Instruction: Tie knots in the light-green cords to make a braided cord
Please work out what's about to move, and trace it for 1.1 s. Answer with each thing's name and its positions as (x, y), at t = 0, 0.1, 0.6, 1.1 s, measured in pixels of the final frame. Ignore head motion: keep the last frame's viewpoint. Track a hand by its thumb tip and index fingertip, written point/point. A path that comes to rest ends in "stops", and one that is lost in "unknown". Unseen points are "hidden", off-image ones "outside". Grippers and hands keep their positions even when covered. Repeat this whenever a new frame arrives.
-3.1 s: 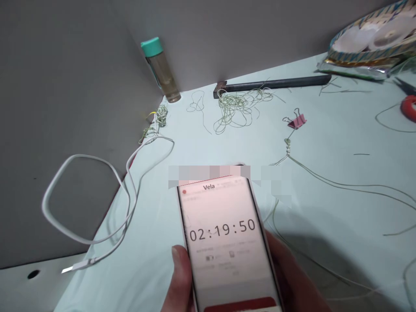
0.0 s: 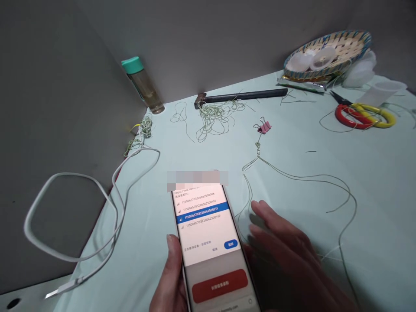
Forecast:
smartphone: hidden hidden (232, 265) (339, 296)
right hand: (260, 299)/(250, 233) (263, 298)/(261, 227) unknown

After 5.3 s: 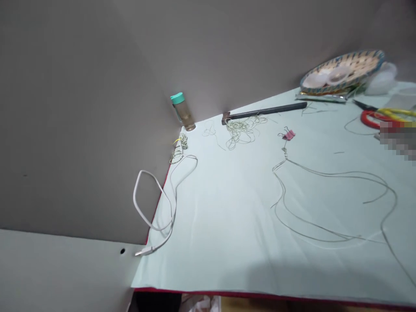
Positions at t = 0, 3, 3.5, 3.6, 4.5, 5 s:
knotted light-green cord: (286, 158) (286, 158) (286, 158) (286, 158) (279, 167) (285, 163)

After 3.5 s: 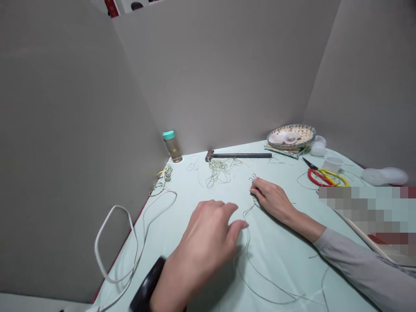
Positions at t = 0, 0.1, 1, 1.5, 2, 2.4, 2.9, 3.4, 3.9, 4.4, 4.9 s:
knotted light-green cord: (254, 205) (254, 205) (250, 212) (255, 209) (263, 204) (253, 232) (204, 238) stops
small metal nail: hidden hidden hidden hidden (260, 177) (259, 171) (207, 206) hidden hidden hidden hidden
left hand: (243, 221)/(241, 213) (248, 205)/(244, 202) (254, 195)/(250, 192) (254, 193)/(250, 191) (256, 193)/(252, 191) (245, 211)/(243, 214) (205, 221)/(203, 221) (201, 200)/(199, 202) (200, 197)/(198, 200) (197, 197)/(195, 201) (195, 197)/(194, 201)
right hand: (248, 190)/(251, 190) (248, 190)/(251, 190) (248, 189)/(253, 195) (247, 188)/(251, 192) (260, 168)/(263, 176) (264, 167)/(266, 174) (201, 199)/(205, 205) (193, 203)/(196, 201) (193, 203)/(195, 201) (228, 159)/(230, 155) (230, 161)/(231, 157)

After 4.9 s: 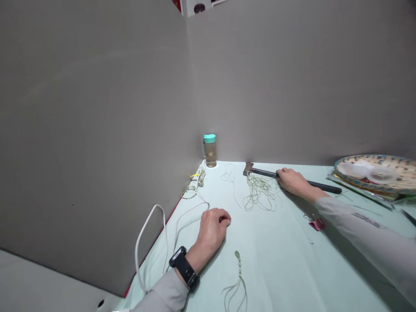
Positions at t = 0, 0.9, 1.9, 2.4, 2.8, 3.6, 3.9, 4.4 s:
black-handled hammer: (291, 179) (294, 176) (315, 218) (306, 253) (308, 253) (307, 255) (307, 252) (307, 251)
right hand: (275, 180)/(278, 176) (273, 178)/(274, 171) (273, 187)/(282, 196) (263, 230)/(261, 230) (263, 228)/(260, 227) (261, 227)/(258, 226) stops

